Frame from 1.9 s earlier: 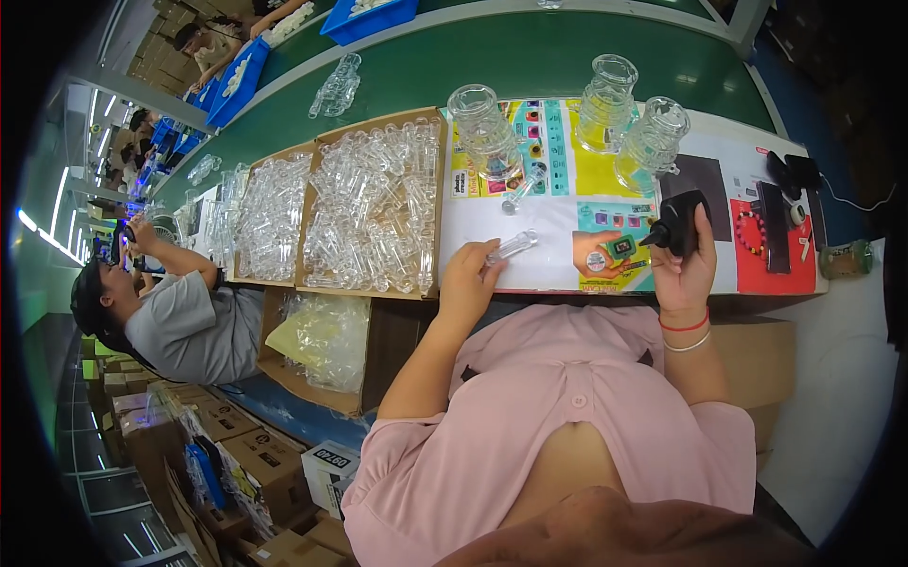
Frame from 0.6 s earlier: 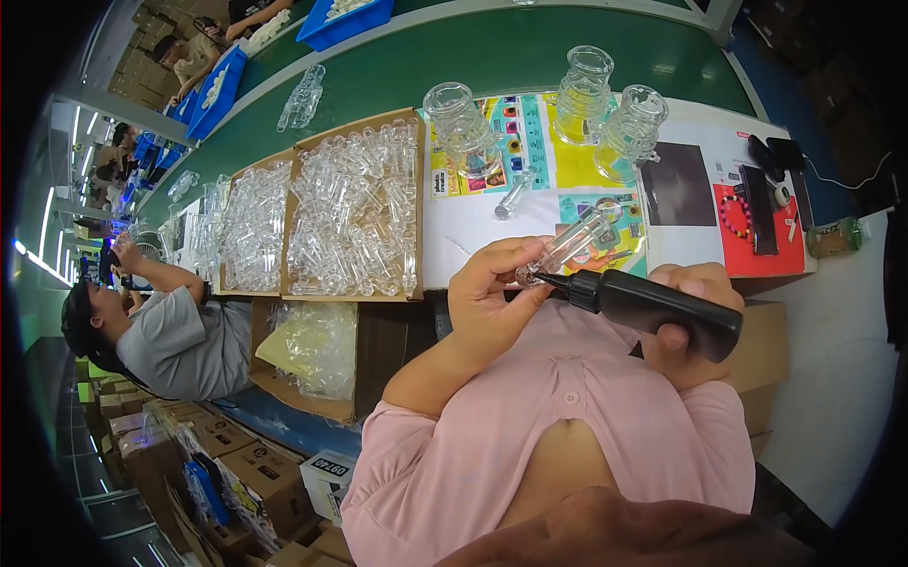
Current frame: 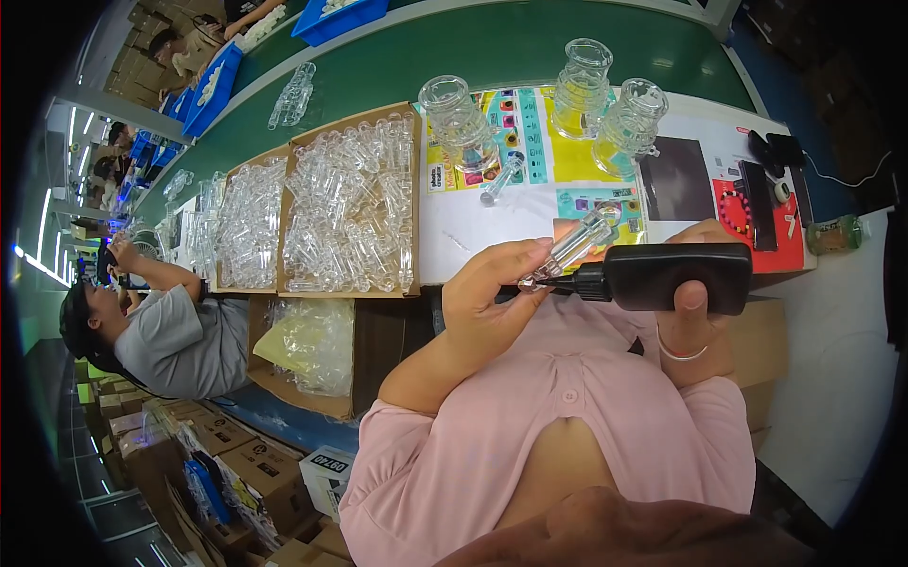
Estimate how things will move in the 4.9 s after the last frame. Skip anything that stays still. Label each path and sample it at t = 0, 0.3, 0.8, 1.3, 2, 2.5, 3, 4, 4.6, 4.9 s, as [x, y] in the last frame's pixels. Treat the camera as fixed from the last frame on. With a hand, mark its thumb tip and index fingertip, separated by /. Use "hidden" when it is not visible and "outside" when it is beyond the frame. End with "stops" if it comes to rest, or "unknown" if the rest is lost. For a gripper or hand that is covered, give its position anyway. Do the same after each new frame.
black glue bottle: [664, 278] [662, 298] [636, 352] [654, 343] [620, 372] [620, 371] [704, 177] [698, 155] stops
small clear glass tube: [573, 247] [567, 245] [557, 255] [543, 279] [560, 281] [547, 259] [561, 258] [564, 234] [616, 226] [621, 225]
left hand: [544, 283]/[541, 250] [538, 280]/[540, 250] [537, 283]/[541, 245] [543, 306]/[545, 251] [541, 301]/[534, 256] [537, 288]/[526, 255] [552, 283]/[543, 247] [555, 215]/[561, 208] [480, 160]/[432, 142] [497, 165]/[453, 132]
right hand: [690, 298]/[683, 244] [656, 319]/[683, 263] [634, 393]/[669, 348] [651, 376]/[699, 337] [628, 374]/[660, 383] [628, 376]/[658, 380] [743, 192]/[740, 154] [736, 179]/[770, 172] [642, 214]/[636, 181] [643, 219]/[632, 179]

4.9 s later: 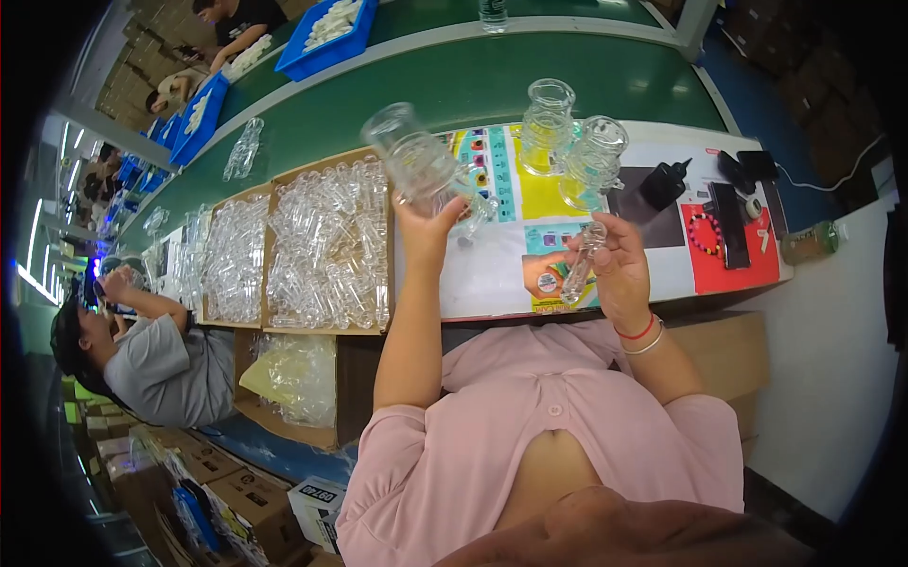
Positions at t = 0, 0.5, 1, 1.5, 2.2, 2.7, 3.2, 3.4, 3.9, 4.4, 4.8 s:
small clear glass tube: [583, 261] [560, 300] [562, 318] hidden hidden hidden [403, 325] [416, 328] [439, 331] [461, 334] [478, 335]
small clear glass tube: [477, 224] [477, 224] [477, 224] [477, 224] [476, 225] [475, 226] [515, 269] [521, 288] [548, 317] [559, 303] [568, 292]
clear ribbed glass vessel: [418, 162] [480, 263] [496, 275] [568, 439] [456, 253] [399, 279] [423, 283] [437, 286] [470, 310] [537, 405] [499, 268]
left hand: [466, 206]/[424, 175] [496, 338]/[466, 245] [511, 344]/[487, 264] [535, 435]/[573, 395] [434, 339]/[393, 265] [402, 307]/[393, 259] [460, 326]/[418, 265] [476, 332]/[432, 264] [490, 359]/[469, 288] [526, 426]/[527, 374] [500, 304]/[478, 252]
right hand: [604, 253]/[594, 215] [568, 304]/[567, 256] [570, 330]/[574, 274] [612, 408]/[545, 380] [492, 328]/[488, 246] [499, 222]/[484, 195] [525, 278]/[513, 255] [532, 300]/[519, 265] [570, 283]/[513, 239] [577, 352]/[520, 354] [591, 235]/[548, 226]

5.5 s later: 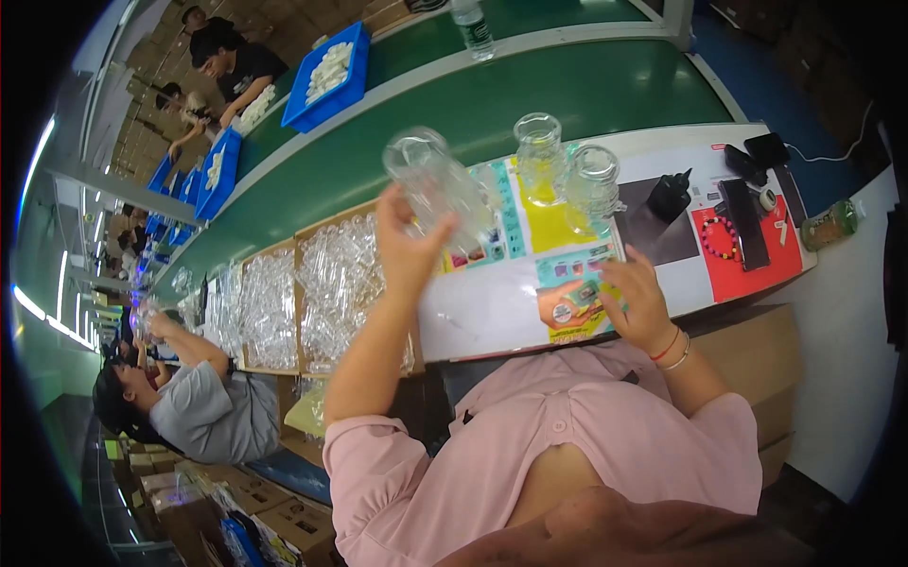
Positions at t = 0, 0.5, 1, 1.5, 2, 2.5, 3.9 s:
black glue bottle: [668, 196] [668, 196] [668, 196] [668, 196] [668, 196] [671, 186] [587, 338]
small clear glass tube: [470, 162] [452, 118] [373, 162] stops
clear ribbed glass vessel: [438, 191] [426, 114] [354, 166] stops
small clear glass tube: hidden hidden hidden hidden [249, 315] [473, 305] [514, 313]
left hand: [456, 219]/[414, 185] [422, 123]/[401, 110] [324, 254]/[311, 240] [278, 298]/[271, 300] [252, 309]/[245, 304] [440, 320]/[426, 296] [505, 358]/[473, 339]
right hand: [608, 294]/[610, 277] [621, 298]/[621, 287] [634, 291]/[630, 281] [632, 285]/[630, 278] [701, 240]/[732, 223] [659, 195]/[673, 182] [620, 352]/[612, 279]

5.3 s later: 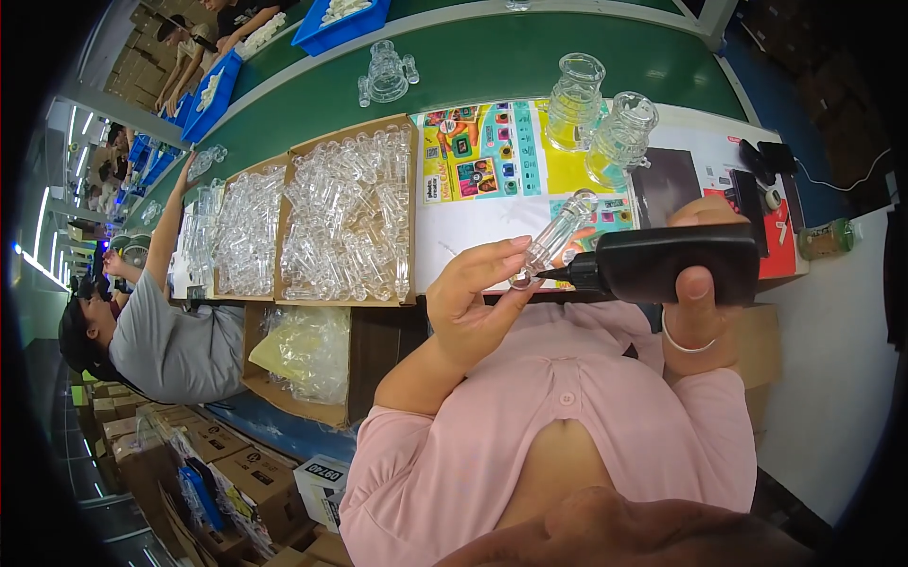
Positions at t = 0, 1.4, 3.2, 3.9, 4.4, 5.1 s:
black glue bottle: [663, 265] [626, 356] [649, 198] [660, 212] [658, 217] [674, 283]
small clear glass tube: [555, 238] [556, 274] hidden [488, 149] stops
small clear glass tube: hidden hidden [401, 156] [518, 228] [517, 242] [571, 234]
left hand: [533, 285]/[518, 259] [529, 296]/[518, 248] [408, 159]/[393, 150] [527, 242]/[519, 213] [507, 258]/[503, 242] [543, 282]/[494, 247]
right hand: [685, 282]/[679, 227] [624, 414]/[662, 362] [674, 182]/[657, 183] [690, 195]/[675, 196] [690, 201]/[673, 204] [708, 305]/[695, 249]

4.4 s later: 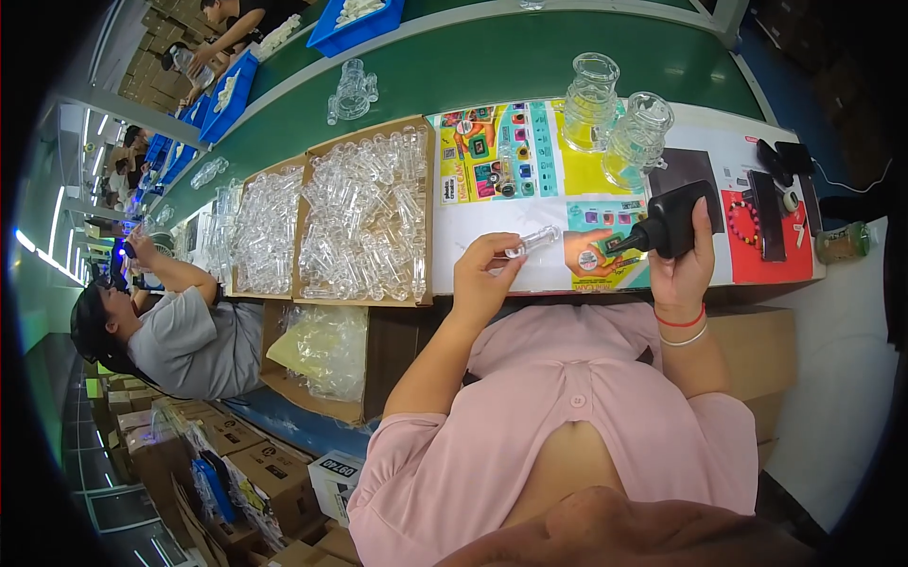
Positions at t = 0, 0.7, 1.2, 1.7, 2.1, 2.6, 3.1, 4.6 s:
black glue bottle: [672, 220] [684, 290] [674, 310] [681, 285] [675, 292] [640, 352] [668, 339] [623, 368]
small clear glass tube: [532, 244] [584, 238] [585, 242] [586, 249] [579, 244] [571, 246] [592, 283] [565, 245]
left hand: [523, 260]/[519, 244] [556, 285]/[507, 250] [559, 291]/[510, 259] [561, 294]/[524, 269] [557, 285]/[534, 272] [549, 283]/[528, 259] [554, 304]/[526, 263] [554, 284]/[529, 274]
right hand: [705, 204]/[687, 207] [717, 313]/[707, 255] [682, 364]/[700, 273] [710, 306]/[695, 245] [696, 318]/[698, 248] [635, 362]/[663, 341] [669, 392]/[702, 332] [620, 398]/[644, 385]

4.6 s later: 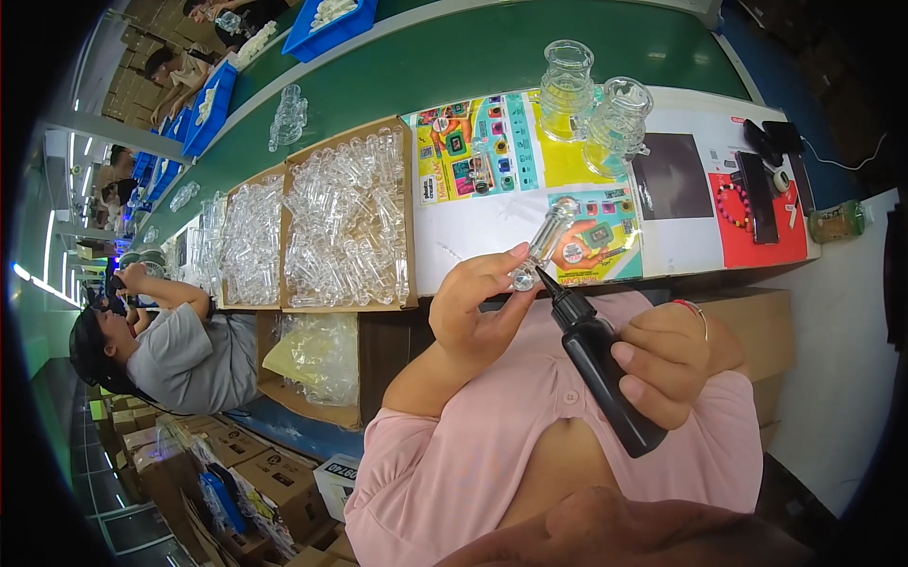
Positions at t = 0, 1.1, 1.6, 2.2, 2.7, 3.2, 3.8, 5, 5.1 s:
black glue bottle: [607, 369] [728, 133] [711, 137] stops
small clear glass tube: [543, 242] [597, 227] [586, 219] [634, 209] [644, 207] [617, 245] hidden [499, 250] [499, 252]
clear ribbed glass vessel: [617, 125] [617, 125] [617, 125] [617, 125] [603, 174] [553, 213] [576, 307] [427, 298] [418, 270]
left hand: [535, 283]/[505, 275] [576, 222]/[561, 198] [583, 198]/[581, 186] [621, 199]/[609, 185] [608, 234]/[576, 169] [578, 298]/[531, 198] [554, 358]/[557, 266] [503, 334]/[450, 250] [499, 335]/[447, 251]
right hand: [607, 398]/[628, 387] [736, 146]/[727, 141] [696, 139]/[715, 132] [653, 202]/[656, 178] [667, 187]/[649, 168] [628, 251]/[623, 208] [661, 246]/[585, 209] [518, 265]/[491, 240] [516, 266]/[494, 240]

